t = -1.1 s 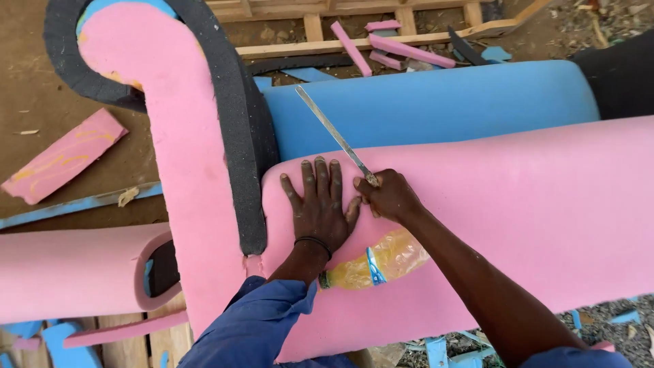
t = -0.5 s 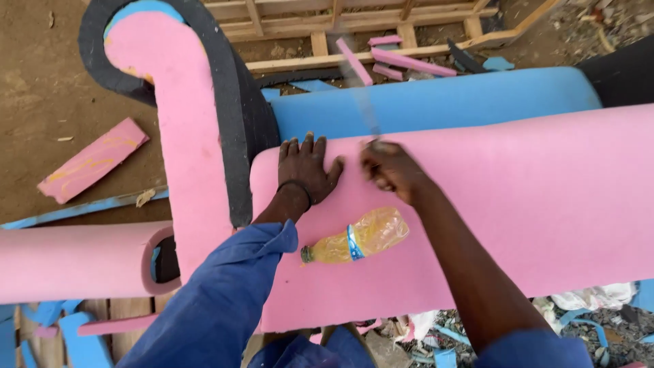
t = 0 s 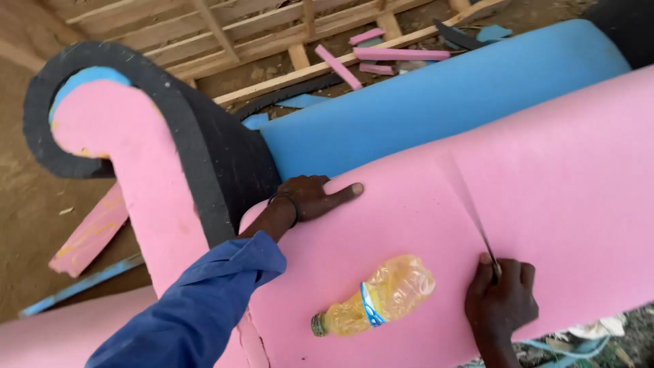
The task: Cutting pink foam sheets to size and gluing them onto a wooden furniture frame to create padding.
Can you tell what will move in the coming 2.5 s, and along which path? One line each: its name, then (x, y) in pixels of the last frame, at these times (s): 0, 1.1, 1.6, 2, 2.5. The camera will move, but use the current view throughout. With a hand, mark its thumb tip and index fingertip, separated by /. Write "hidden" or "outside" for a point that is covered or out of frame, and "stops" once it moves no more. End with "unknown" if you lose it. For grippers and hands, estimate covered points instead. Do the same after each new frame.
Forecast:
thin metal hacksaw blade: (473, 215) (473, 212) (482, 242) (479, 231) (482, 220)
left hand: (361, 187)/(325, 206) (342, 204)/(319, 180) (328, 242)/(296, 200) (473, 282)/(431, 217) (500, 265)/(445, 223)
right hand: (488, 257)/(495, 270) (484, 253)/(494, 272) (470, 302)/(487, 296) (460, 298)/(482, 286) outside

